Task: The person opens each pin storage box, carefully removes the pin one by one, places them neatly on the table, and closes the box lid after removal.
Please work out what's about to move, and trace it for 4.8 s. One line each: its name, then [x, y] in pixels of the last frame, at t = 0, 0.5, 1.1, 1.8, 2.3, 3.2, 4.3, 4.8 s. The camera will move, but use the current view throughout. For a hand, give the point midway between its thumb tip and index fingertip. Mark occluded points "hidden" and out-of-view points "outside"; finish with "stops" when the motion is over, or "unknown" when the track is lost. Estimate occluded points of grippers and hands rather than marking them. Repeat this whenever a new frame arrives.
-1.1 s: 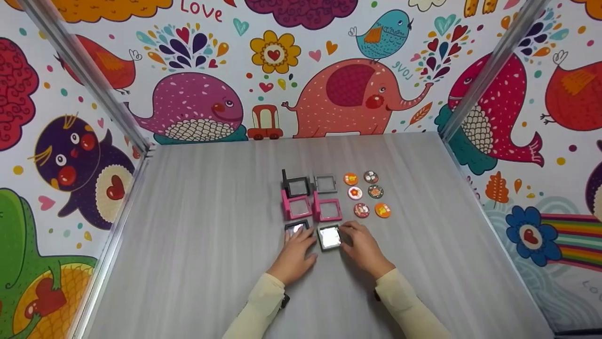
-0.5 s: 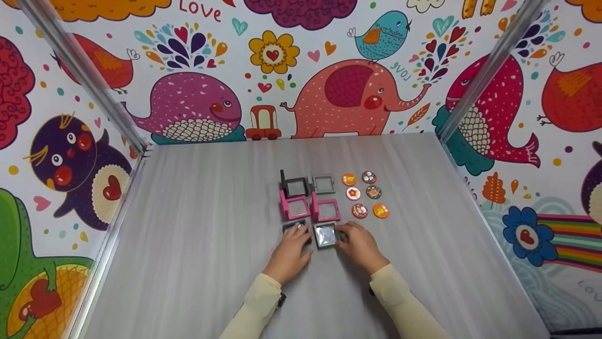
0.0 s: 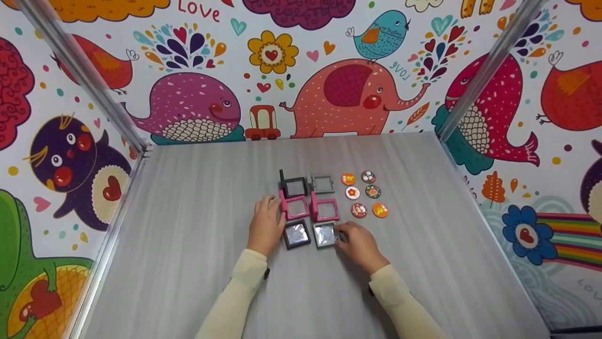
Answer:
left hand: [282, 209] [292, 207] [307, 214] [308, 214] [309, 215] [307, 215] [291, 187] [303, 191]
right hand: [334, 240] [335, 240] [335, 241] [312, 203] [310, 204] [332, 208] stops

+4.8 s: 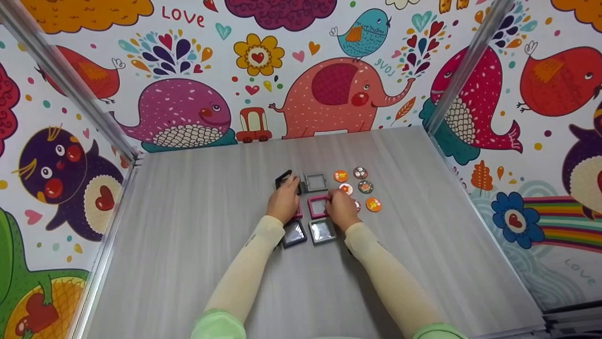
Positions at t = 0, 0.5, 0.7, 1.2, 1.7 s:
gray pin storage box: [316, 183] [316, 183] [316, 183] [305, 176] [311, 178]
right hand: [327, 207] [327, 207] [326, 203] [301, 181] [316, 179]

